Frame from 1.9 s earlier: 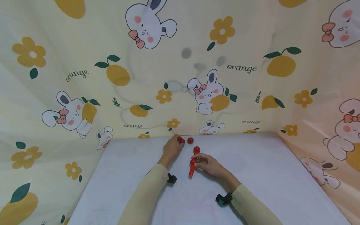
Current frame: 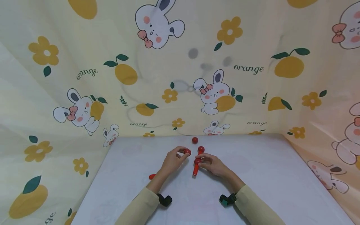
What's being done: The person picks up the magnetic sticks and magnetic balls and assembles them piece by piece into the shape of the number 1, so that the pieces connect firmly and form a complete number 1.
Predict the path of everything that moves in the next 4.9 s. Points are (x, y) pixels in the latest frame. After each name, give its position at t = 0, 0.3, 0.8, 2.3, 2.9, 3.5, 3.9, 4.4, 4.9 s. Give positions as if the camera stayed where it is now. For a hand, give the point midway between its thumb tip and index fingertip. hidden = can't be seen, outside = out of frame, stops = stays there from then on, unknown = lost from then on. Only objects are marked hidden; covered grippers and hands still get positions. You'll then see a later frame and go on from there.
red magnetic ball: (188, 153) (188, 156) (188, 163) (190, 177) (192, 177) (193, 178) (193, 178) stops
left hand: (192, 152) (192, 155) (191, 163) (194, 177) stops

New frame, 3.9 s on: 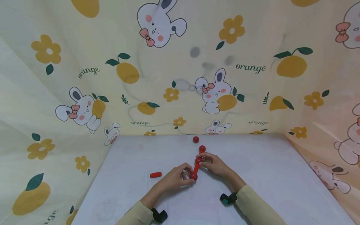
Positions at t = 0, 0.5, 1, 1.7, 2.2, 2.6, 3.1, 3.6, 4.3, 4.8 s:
red magnetic stick: (156, 175) (156, 175) (156, 175) (156, 175) (156, 175) (156, 175) (156, 175) (156, 175) (163, 176) (170, 177)
left hand: (197, 177) (196, 176) (195, 177) (182, 175) (172, 172) (165, 173) (162, 176) (161, 176) (168, 177) (175, 179)

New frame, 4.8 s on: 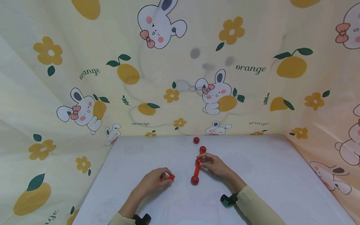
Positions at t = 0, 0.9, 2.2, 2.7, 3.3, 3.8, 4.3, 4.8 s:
red magnetic stick: (170, 178) (182, 184) (191, 188) (192, 186) stops
left hand: (175, 179) (187, 186) (195, 190) (196, 189) stops

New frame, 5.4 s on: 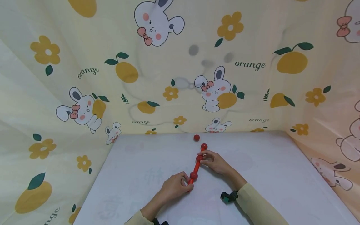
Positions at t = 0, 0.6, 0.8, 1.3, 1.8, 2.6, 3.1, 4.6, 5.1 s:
left hand: (194, 184) (193, 183) (192, 181) (190, 170) (191, 157) (196, 146) (198, 140) stops

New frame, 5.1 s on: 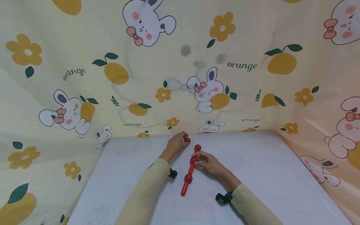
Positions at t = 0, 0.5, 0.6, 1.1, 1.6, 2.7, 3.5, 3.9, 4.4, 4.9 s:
red magnetic ball: (187, 140) (186, 142) (186, 141) (182, 147) (179, 150) (177, 161) (172, 170) (171, 177) (171, 183) (173, 188)
left hand: (191, 140) (191, 141) (190, 142) (187, 147) (184, 150) (182, 161) (177, 171) (176, 177) (176, 183) (177, 188)

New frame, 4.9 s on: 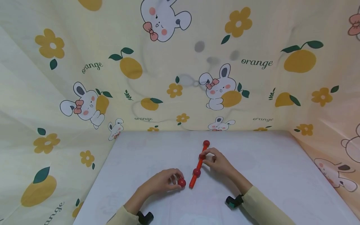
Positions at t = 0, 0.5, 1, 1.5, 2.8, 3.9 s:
red magnetic ball: (182, 182) (183, 186) (184, 188) (184, 189) (187, 190) (197, 192)
left hand: (186, 183) (186, 186) (187, 188) (188, 189) (190, 190) (199, 192)
right hand: (206, 158) (199, 169) (196, 176) (195, 178) (199, 171) (203, 171)

